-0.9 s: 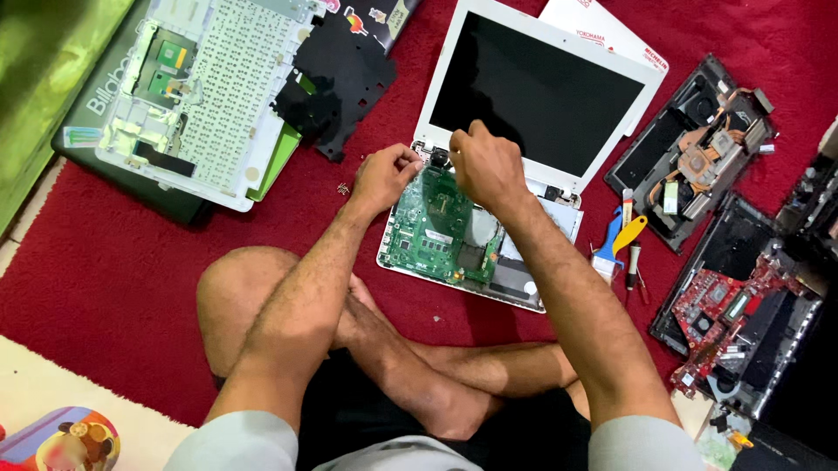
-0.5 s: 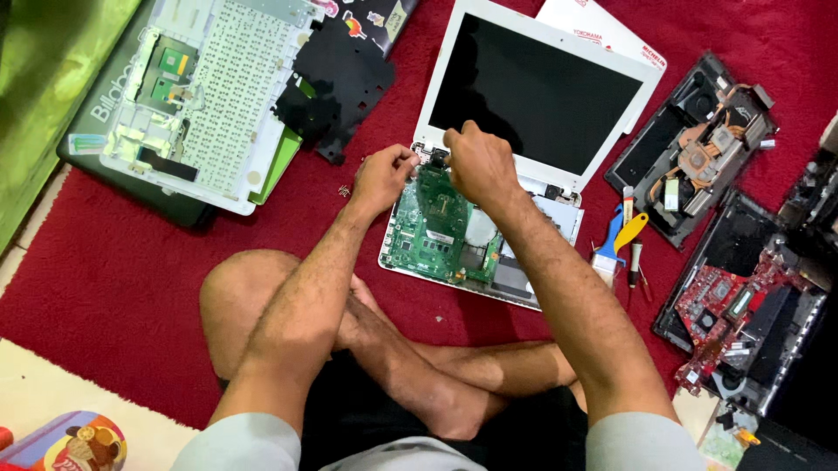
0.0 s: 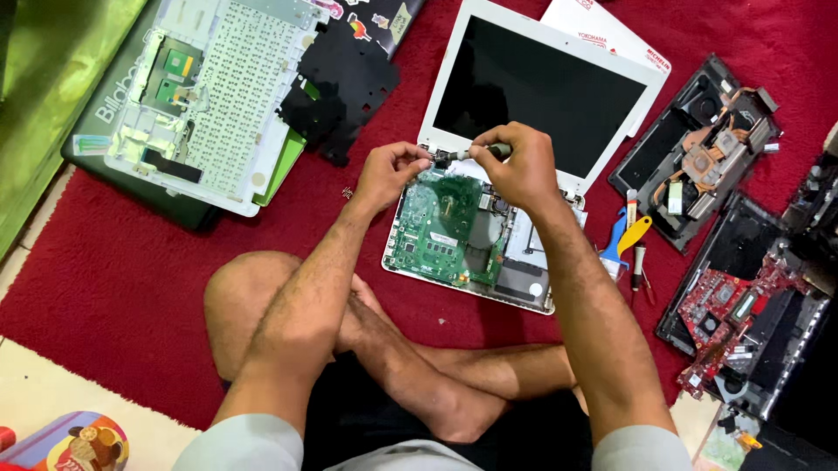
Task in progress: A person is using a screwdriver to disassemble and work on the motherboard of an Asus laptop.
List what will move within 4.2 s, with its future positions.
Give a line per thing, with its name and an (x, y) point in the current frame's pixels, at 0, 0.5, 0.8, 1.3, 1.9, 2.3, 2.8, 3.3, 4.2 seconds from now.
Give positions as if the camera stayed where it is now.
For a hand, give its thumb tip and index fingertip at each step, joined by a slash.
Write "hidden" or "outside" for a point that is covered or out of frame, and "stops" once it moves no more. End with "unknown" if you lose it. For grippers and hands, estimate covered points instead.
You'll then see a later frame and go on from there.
small screwdriver: (479, 153) (447, 155) (442, 153) (440, 155) (432, 159) (427, 158) (429, 152) hidden hidden
left hand: (426, 167)/(427, 157) (422, 187)/(432, 145) (416, 186)/(432, 156) (415, 187)/(431, 157) (413, 188)/(423, 167) (413, 191)/(421, 175) (416, 180)/(420, 174) (360, 163)/(362, 157) (357, 159)/(362, 154)
right hand: (474, 149)/(475, 142) (448, 152)/(449, 149) (443, 151)/(448, 148) (440, 156)/(446, 152) (437, 159)/(439, 153) (441, 156)/(442, 153) (434, 145)/(444, 147) (427, 155)/(424, 141) (438, 156)/(427, 131)

